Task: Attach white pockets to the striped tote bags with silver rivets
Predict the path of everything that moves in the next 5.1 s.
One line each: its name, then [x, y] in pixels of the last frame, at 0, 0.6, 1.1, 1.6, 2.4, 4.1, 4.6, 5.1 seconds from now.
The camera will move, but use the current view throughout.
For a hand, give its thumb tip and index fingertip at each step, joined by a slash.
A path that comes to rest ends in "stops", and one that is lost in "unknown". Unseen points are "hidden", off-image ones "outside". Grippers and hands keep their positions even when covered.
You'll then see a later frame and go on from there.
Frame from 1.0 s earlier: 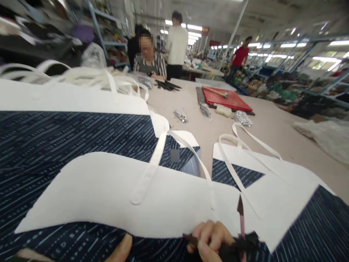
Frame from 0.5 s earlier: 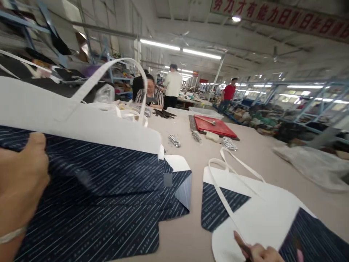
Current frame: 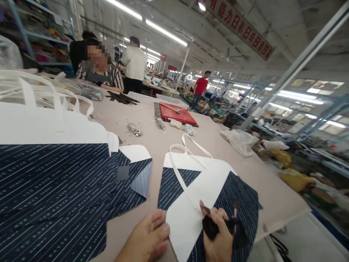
navy striped tote panel with white top and handle: [215, 207] [175, 232] [139, 243] [104, 254] [112, 254] outside [56, 233] outside
black-wrapped thread snips with pink blade tool: [222, 226] [230, 235] [173, 224] [169, 225] [169, 226] [167, 225] [192, 215] [210, 208]
left hand: [163, 217]/[156, 208] [134, 196]/[129, 188] unknown
right hand: [213, 211]/[217, 224] [215, 224]/[221, 234] [151, 221]/[155, 233] [146, 223]/[150, 236] [146, 224]/[150, 237] [143, 224]/[146, 239] unknown

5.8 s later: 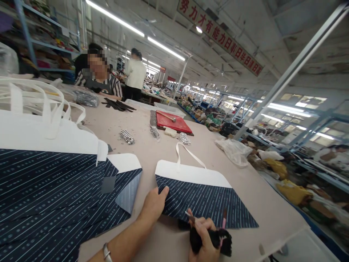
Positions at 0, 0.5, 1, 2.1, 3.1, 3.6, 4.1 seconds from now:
navy striped tote panel with white top and handle: [201, 195] [162, 225] outside hidden outside outside outside
black-wrapped thread snips with pink blade tool: [212, 237] [201, 257] [161, 253] [153, 251] outside outside [157, 261]
right hand: [199, 221]/[201, 235] [180, 246]/outside [138, 247]/outside [129, 246]/outside [128, 260]/outside [124, 261]/outside [132, 256]/outside

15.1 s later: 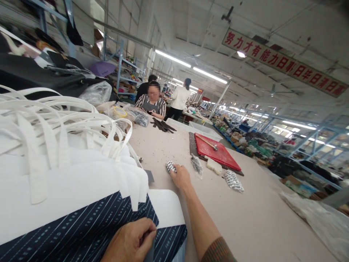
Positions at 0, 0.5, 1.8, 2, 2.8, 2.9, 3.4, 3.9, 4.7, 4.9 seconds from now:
strip of silver rivets: [170, 168] [215, 216] [198, 211] [200, 216] [203, 222] [203, 222] [209, 226] [206, 211] stops
strip of silver rivets: [173, 167] [220, 216] [203, 210] [205, 214] [215, 225] [218, 225] [228, 218] [235, 212] [235, 214] [237, 210]
left hand: [153, 231]/[154, 243] [165, 240]/[159, 242] [194, 198]/[197, 204] [193, 198]/[197, 204] [194, 197]/[197, 208] [194, 197]/[197, 208] [212, 214]/[206, 204] [230, 232]/[220, 224] [222, 224]/[223, 223] [233, 231]/[226, 226]
right hand: [172, 171]/[173, 167] [217, 209]/[213, 213] [201, 219]/[199, 207] [203, 219]/[201, 207] [209, 210]/[206, 218] [213, 209]/[209, 217] [227, 206]/[222, 210] [235, 205]/[227, 210] [237, 203]/[232, 205] [239, 203]/[231, 206]

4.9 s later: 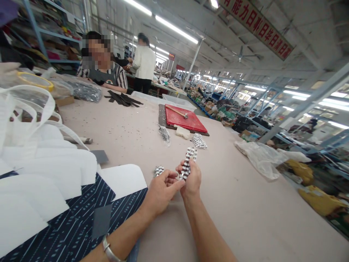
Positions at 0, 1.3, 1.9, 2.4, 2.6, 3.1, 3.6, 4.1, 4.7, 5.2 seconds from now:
strip of silver rivets: [159, 172] [159, 172] [159, 172] [159, 172] [162, 185] [158, 183] [152, 182] [157, 182] [156, 182] [154, 181]
strip of silver rivets: [188, 164] [187, 165] [184, 146] [181, 153] stops
left hand: [183, 181]/[180, 178] [148, 163]/[151, 161] [150, 162]/[151, 160] [158, 171]/[157, 169] [159, 171]/[160, 171] [159, 161]/[162, 169] [154, 163]/[157, 172] [154, 163]/[156, 173] [155, 164]/[157, 172] [155, 167]/[156, 174]
right hand: [191, 158]/[186, 162] [187, 156]/[186, 161] [183, 148]/[184, 145] [170, 164]/[167, 168] [162, 172]/[164, 169] [161, 172]/[160, 168] [158, 172]/[155, 170] [165, 167]/[157, 174] [164, 168]/[158, 173] [160, 171]/[154, 173]

